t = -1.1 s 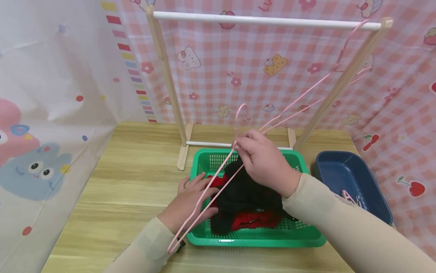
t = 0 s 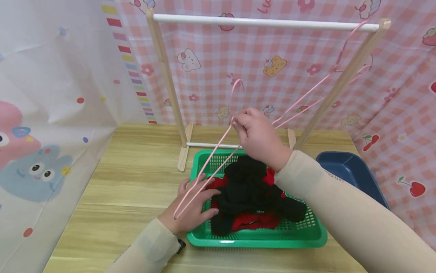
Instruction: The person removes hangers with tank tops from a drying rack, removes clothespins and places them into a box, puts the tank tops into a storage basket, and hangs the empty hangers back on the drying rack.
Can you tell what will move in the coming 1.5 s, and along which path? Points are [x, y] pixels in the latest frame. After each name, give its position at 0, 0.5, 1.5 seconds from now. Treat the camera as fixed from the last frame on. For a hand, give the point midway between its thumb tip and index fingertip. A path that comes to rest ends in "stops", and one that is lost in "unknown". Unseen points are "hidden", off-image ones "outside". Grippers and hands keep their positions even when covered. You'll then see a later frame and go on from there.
pink wire hanger: [229, 129] [255, 90] hidden
right hand: [230, 125] [255, 90] unknown

